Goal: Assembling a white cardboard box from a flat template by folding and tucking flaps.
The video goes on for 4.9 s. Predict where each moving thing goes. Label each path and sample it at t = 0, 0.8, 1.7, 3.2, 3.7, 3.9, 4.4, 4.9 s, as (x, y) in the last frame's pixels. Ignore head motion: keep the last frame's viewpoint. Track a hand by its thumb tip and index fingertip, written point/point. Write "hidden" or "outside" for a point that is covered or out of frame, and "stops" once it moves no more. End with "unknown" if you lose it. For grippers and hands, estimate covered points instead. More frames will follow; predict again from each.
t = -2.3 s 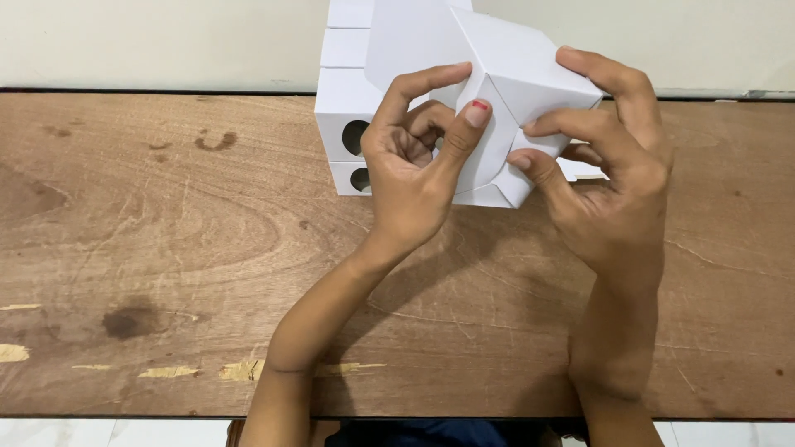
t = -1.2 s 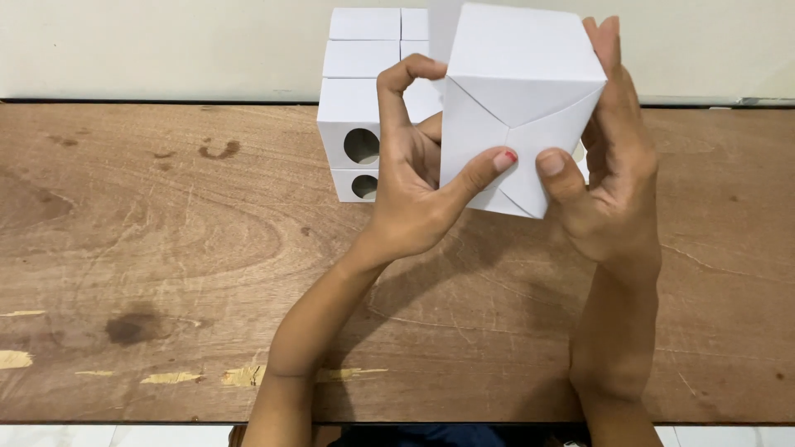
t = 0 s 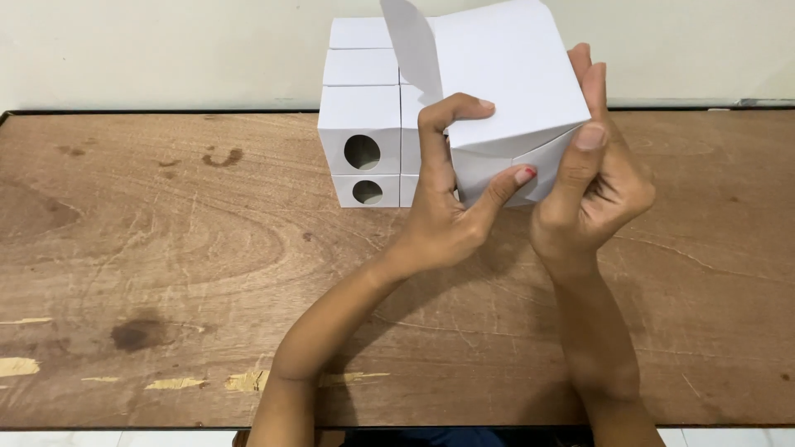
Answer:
white cardboard box with round window: (507, 99) (479, 96) (462, 99) (433, 90) (439, 97) (440, 94) (446, 87) (592, 131)
left hand: (521, 169)/(481, 111) (502, 147)/(440, 95) (480, 156)/(402, 101) (436, 124)/(358, 78) (440, 135)/(355, 85) (445, 132)/(360, 87) (467, 163)/(377, 106) (521, 187)/(500, 134)
right hand: (592, 130)/(588, 72) (542, 131)/(558, 72) (542, 161)/(547, 98) (530, 145)/(519, 91) (543, 148)/(520, 95) (542, 148)/(526, 88) (561, 152)/(539, 85) (663, 176)/(662, 85)

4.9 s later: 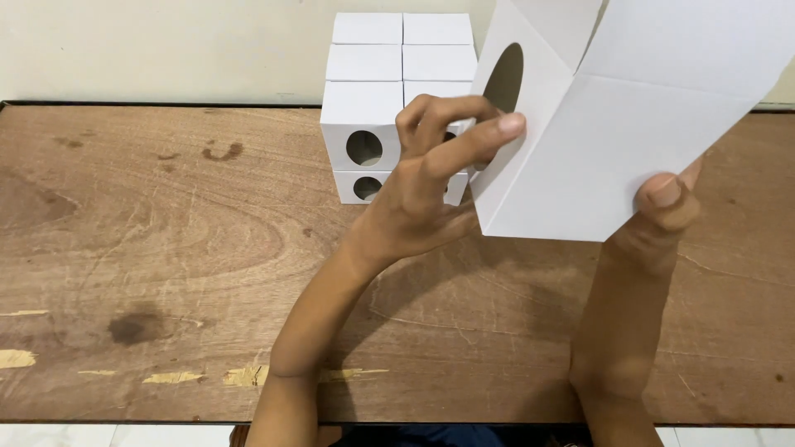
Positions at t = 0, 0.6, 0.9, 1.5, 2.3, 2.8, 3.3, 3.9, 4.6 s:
white cardboard box with round window: (596, 130) (550, 132) (514, 127) (514, 125) (510, 124) (515, 126) (502, 125) (489, 138) (476, 151)
left hand: (525, 186)/(507, 131) (487, 209)/(402, 27) (498, 198)/(427, 21) (505, 208)/(418, 22) (503, 201)/(414, 25) (505, 207)/(411, 28) (495, 201)/(395, 17) (468, 190)/(375, 14) (466, 179)/(382, 17)
right hand: (665, 176)/(666, 87) (562, 221)/(711, 51) (553, 202)/(609, 158) (563, 173)/(551, 184) (552, 164)/(561, 168) (570, 158)/(569, 172) (555, 161)/(572, 166) (554, 188)/(584, 155) (534, 177)/(557, 163)

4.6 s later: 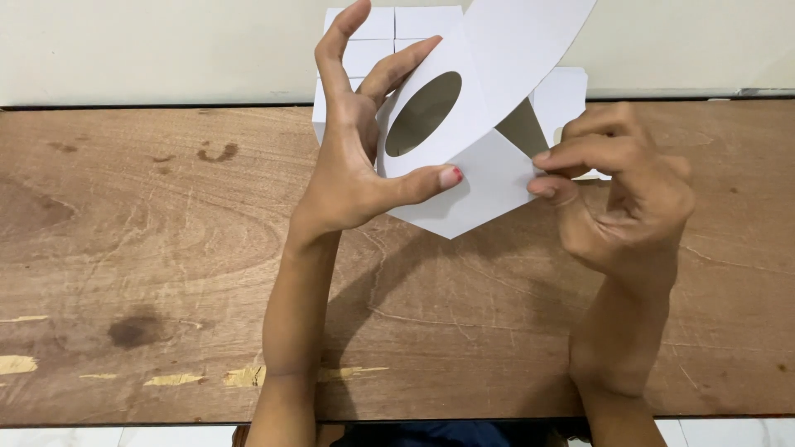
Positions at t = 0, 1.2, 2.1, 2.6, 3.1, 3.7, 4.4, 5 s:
white cardboard box with round window: (466, 147) (487, 141) (483, 131) (472, 164) (466, 197) (473, 211) (481, 210) (465, 190)
left hand: (456, 176)/(365, 11) (489, 203)/(393, 20) (471, 201)/(372, 9) (409, 211)/(428, 48) (382, 205)/(462, 107) (411, 235)/(486, 166) (437, 239)/(505, 163) (414, 231)/(478, 126)
right hand: (527, 172)/(550, 157) (522, 182)/(527, 188) (515, 203)/(529, 195) (595, 189)/(564, 150) (541, 156)/(548, 135) (530, 165)/(530, 138) (567, 158)/(559, 114) (548, 147)/(569, 167)

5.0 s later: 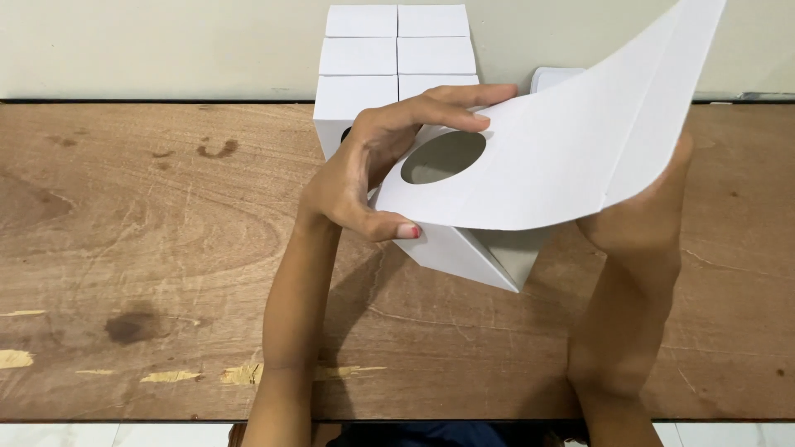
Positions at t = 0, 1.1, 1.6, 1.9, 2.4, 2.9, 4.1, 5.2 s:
white cardboard box with round window: (470, 192) (464, 183) (539, 125) (414, 81) (461, 93) (450, 85) (422, 79) (456, 108)
left hand: (418, 233)/(484, 128) (394, 196)/(446, 78) (456, 195)/(425, 92) (343, 53)/(411, 22) (401, 64)/(461, 49) (391, 60)/(450, 46) (358, 45)/(437, 33) (391, 157)/(414, 91)
right hand: (553, 149)/(574, 170) (561, 131)/(563, 152) (564, 144)/(562, 145) (532, 162)/(558, 140) (530, 162)/(512, 186) (538, 155)/(527, 161) (563, 111)/(536, 129) (554, 180)/(539, 160)

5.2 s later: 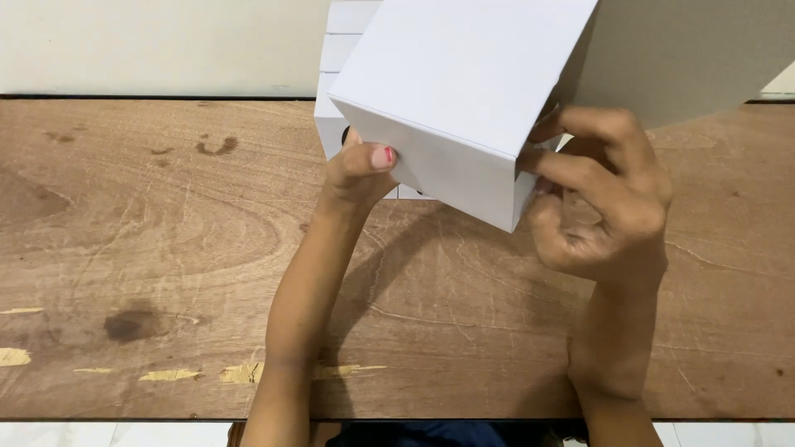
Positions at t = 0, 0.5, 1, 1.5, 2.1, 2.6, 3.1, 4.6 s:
white cardboard box with round window: (460, 106) (536, 148) (507, 116) (445, 101) (505, 105) (497, 160) (508, 199) (520, 168)
left hand: (393, 155)/(417, 88) (450, 194)/(471, 69) (414, 142)/(438, 89) (366, 97)/(404, 50) (425, 154)/(446, 78) (479, 197)/(470, 46) (491, 238)/(504, 107) (490, 228)/(451, 64)
right hand: (558, 179)/(543, 158) (580, 137)/(654, 136) (566, 122)/(669, 106) (631, 128)/(735, 100) (528, 171)/(636, 81) (514, 209)/(551, 109) (545, 144)/(590, 157) (538, 249)/(564, 143)

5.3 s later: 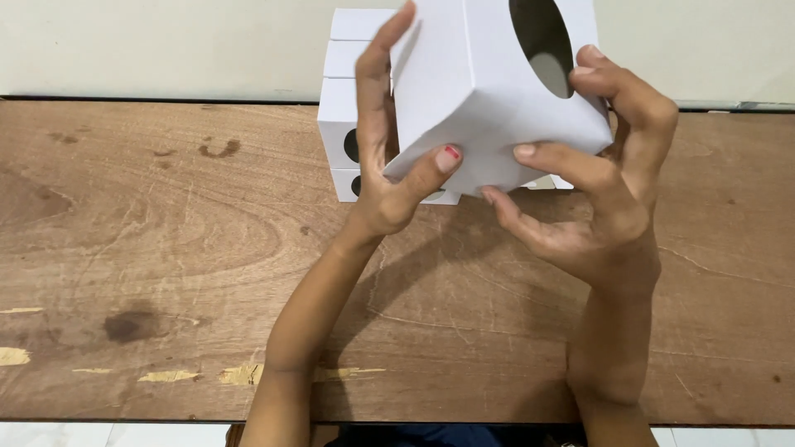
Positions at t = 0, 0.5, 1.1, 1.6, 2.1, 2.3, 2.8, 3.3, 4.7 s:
white cardboard box with round window: (497, 93) (494, 94) (522, 97) (525, 106) (521, 109) (521, 110) (520, 121) (525, 114) (495, 109)
left hand: (449, 145)/(400, 24) (484, 197)/(402, 40) (499, 192)/(469, 81) (480, 189)/(479, 75) (475, 174)/(474, 73) (474, 164)/(477, 75) (465, 147)/(481, 72) (486, 150)/(479, 67) (453, 147)/(444, 59)
right hand: (484, 176)/(530, 147) (568, 182)/(609, 130) (588, 159)/(606, 146) (599, 148)/(613, 145) (597, 138)/(607, 130) (595, 131)/(603, 138) (590, 130)/(597, 133) (598, 132)/(610, 131) (569, 142)/(578, 138)

